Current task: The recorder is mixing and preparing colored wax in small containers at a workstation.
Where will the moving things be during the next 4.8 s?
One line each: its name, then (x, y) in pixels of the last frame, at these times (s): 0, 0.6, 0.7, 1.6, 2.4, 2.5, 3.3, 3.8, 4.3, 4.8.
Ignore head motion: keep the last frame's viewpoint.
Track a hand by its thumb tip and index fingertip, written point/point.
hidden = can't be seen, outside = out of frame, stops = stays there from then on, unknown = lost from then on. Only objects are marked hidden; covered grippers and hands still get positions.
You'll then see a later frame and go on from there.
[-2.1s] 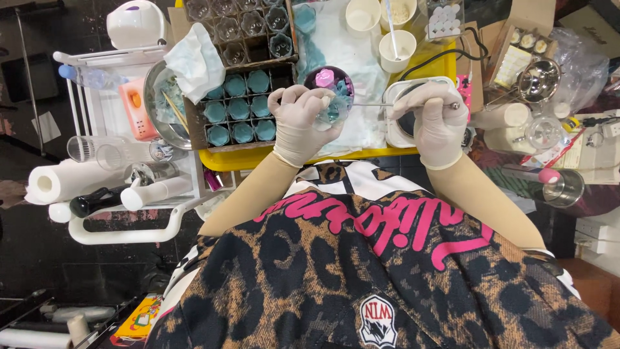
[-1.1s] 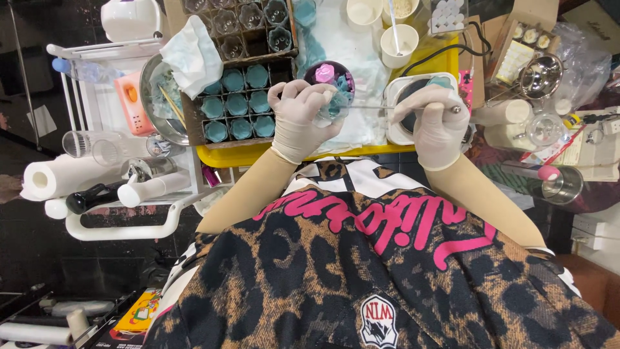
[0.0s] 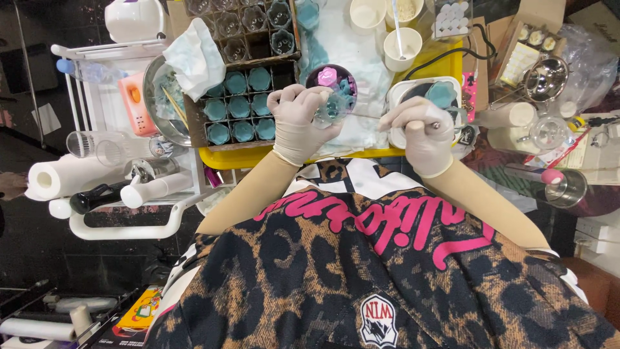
thin metal stirring rod: (382, 118) (398, 99) (399, 99) (394, 102) (395, 102) (394, 102) (382, 109) (379, 107) (383, 109) (475, 121)
clear faceted glass with wax residue: (328, 107) (330, 102) (333, 99) hidden hidden hidden (253, 36) (257, 47) (258, 37) hidden
left hand: (340, 121)/(326, 99) (336, 115)/(333, 90) (337, 109)/(336, 86) (326, 97)/(344, 82) (327, 82)/(341, 81) (327, 82)/(336, 77) (266, 47)/(243, 29) (268, 56)/(240, 43) (296, 64)/(284, 49) (322, 28)/(296, 2)
right hand: (412, 125)/(397, 125) (451, 98)/(424, 96) (448, 96)/(426, 96) (427, 99)/(410, 98) (436, 93)/(417, 96) (433, 95)/(416, 97) (418, 114)/(399, 114) (414, 117)/(396, 114) (418, 121)/(398, 115) (550, 150)/(511, 138)

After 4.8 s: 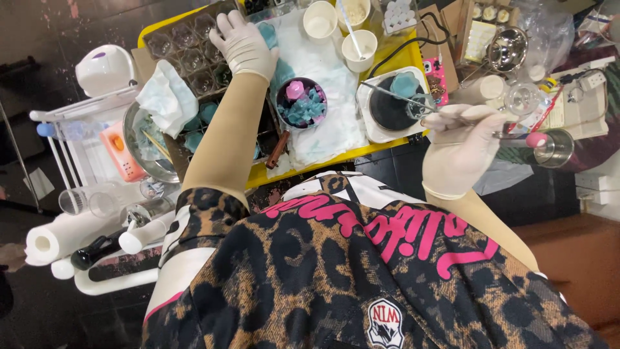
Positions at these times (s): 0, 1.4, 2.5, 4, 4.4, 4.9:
thin metal stirring rod: (431, 109) (445, 105) (464, 96) (436, 98) (442, 104) (464, 102)
clear faceted glass with wax residue: (418, 107) (418, 107) (418, 107) (418, 107) (418, 107) (405, 115)
faceted glass of blue wax: (265, 35) (275, 39) (267, 48) hidden hidden hidden
left hand: (277, 46)/(247, 26) (282, 55)/(267, 23) (279, 63)/(261, 40) (403, 127)/(392, 87) (395, 130)/(380, 102) (394, 138)/(392, 107)
right hand: (504, 123)/(468, 118) (517, 118)/(481, 116) (543, 105)/(509, 106) (421, 117)/(428, 102) (431, 124)/(436, 110) (453, 119)/(457, 108)

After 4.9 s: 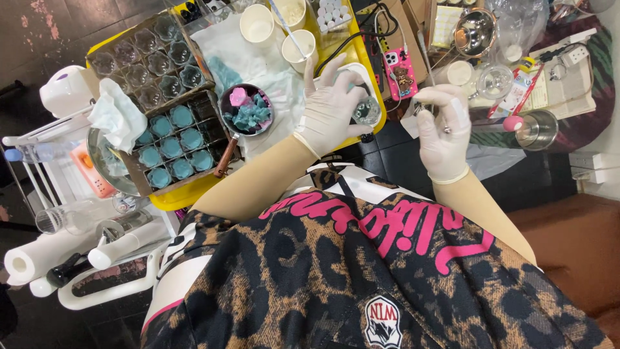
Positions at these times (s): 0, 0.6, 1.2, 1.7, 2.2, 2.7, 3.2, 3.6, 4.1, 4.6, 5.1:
thin metal stirring rod: (426, 92) (396, 76) (367, 102) (291, 99) (296, 87) (302, 101) (303, 107) (309, 115) (322, 118) (318, 95) (280, 101)
clear faceted glass with wax residue: (365, 110) (295, 118) (257, 132) (265, 140) (261, 142) (259, 134) (250, 135) (245, 134) (240, 130) (254, 142) (251, 157)
left hand: (366, 133)/(361, 102) (317, 135)/(299, 105) (294, 142)/(271, 111) (296, 151)/(282, 117) (295, 156)/(283, 120) (293, 147)/(278, 114) (292, 139)/(271, 113) (288, 132)/(263, 116) (287, 126)/(253, 119) (285, 148)/(277, 112) (279, 170)/(288, 136)
right hand: (418, 111)/(420, 99) (410, 111)/(405, 99) (405, 102)/(419, 77) (303, 77)/(310, 79) (307, 53)/(315, 54) (324, 81)/(328, 66) (327, 96)/(333, 84) (346, 117)/(344, 114) (360, 130)/(359, 119) (364, 76)/(363, 67) (289, 65)/(298, 72)

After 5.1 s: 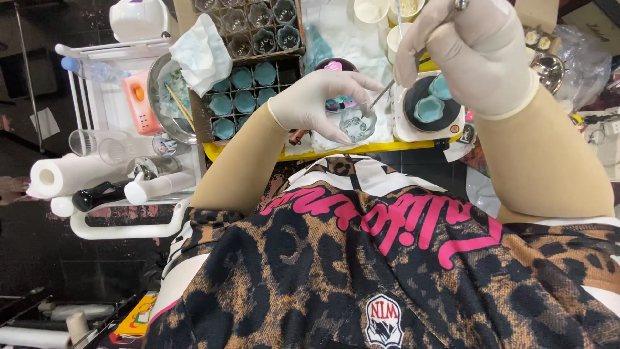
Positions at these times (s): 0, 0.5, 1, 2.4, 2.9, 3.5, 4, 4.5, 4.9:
thin metal stirring rod: (399, 74) (407, 99) (389, 149) (398, 84) (389, 83) (391, 88) stops
clear faceted glass with wax residue: (357, 123) (352, 106) (350, 94) (337, 87) hidden hidden hidden hidden hidden
left hand: (345, 148)/(365, 115) (352, 131)/(352, 97) (361, 102)/(336, 89) (343, 104)/(335, 74) (321, 96)/(323, 65) (324, 73)/(331, 69) (336, 69)/(333, 71) stops
right hand: (433, 36)/(427, 47) (440, 98)/(438, 100) (409, 211)/(418, 185) (450, 83)/(434, 84) (421, 82)/(408, 83) (423, 87)/(412, 88) (428, 85)/(415, 88) (427, 88)/(415, 90) (427, 93)/(415, 93)

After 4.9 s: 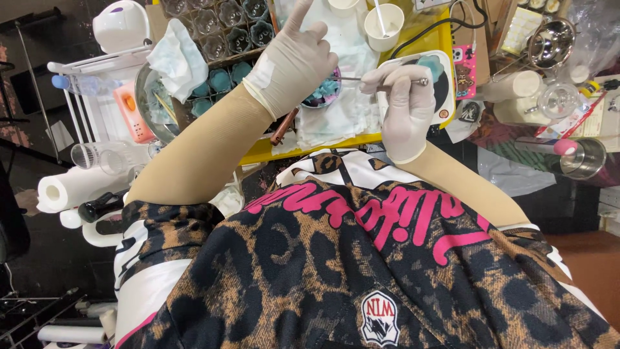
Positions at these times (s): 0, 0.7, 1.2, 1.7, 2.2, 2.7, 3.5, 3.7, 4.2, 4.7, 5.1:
thin metal stirring rod: (368, 80) (384, 57) (383, 56) (386, 59) (375, 81) (380, 79) (451, 81) (498, 99) (506, 99) (487, 91) (486, 89)
clear faceted glass with wax residue: hidden hidden hidden hidden (240, 60) (267, 69) (259, 77) stops
faceted glass of blue wax: (432, 67) (432, 67) (432, 67) (432, 67) (432, 67) (432, 67) (432, 67) (432, 67) (432, 67) (419, 82) (416, 82)
left hand: (310, 61)/(310, 61) (306, 64)/(306, 68) (306, 71)/(304, 73) (289, 61)/(294, 62) (259, 66)/(237, 43) (280, 79)/(258, 64) (335, 95)/(310, 61) (388, 118)/(373, 82) (411, 87)/(413, 57) (397, 65)/(436, 78) (394, 84)/(431, 86)
right hand: (401, 79)/(390, 81) (431, 39)/(412, 47) (438, 36)/(418, 41) (441, 40)/(421, 47) (419, 70)/(401, 75) (424, 74)/(411, 73) (514, 85)/(486, 86) (571, 108)/(538, 103) (538, 108)/(527, 98) (517, 97)/(504, 92) (515, 94)/(504, 91)

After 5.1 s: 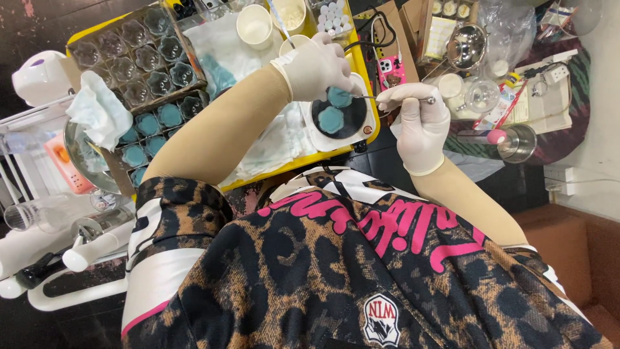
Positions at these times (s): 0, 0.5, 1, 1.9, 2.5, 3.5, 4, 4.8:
thin metal stirring rod: (386, 97) (390, 98) (392, 93) (304, 128) (273, 152) (246, 165) (238, 140) (249, 115)
faceted glass of blue wax: (339, 95) (342, 95) (338, 88) (284, 133) (261, 134) (223, 139) (221, 142) hidden
left hand: (322, 98)/(354, 97) (328, 105)/(352, 87) (328, 105)/(339, 72) (299, 142)/(277, 117) (282, 147)/(253, 125) (245, 150)/(217, 127) (241, 155)/(225, 127) (221, 114)/(224, 87)
right hand: (407, 98)/(400, 97) (413, 98)/(405, 95) (427, 97)/(416, 91) (310, 134)/(312, 132) (291, 159)/(285, 168) (264, 186)/(270, 182) (251, 139)/(256, 145) (268, 122)/(264, 125)

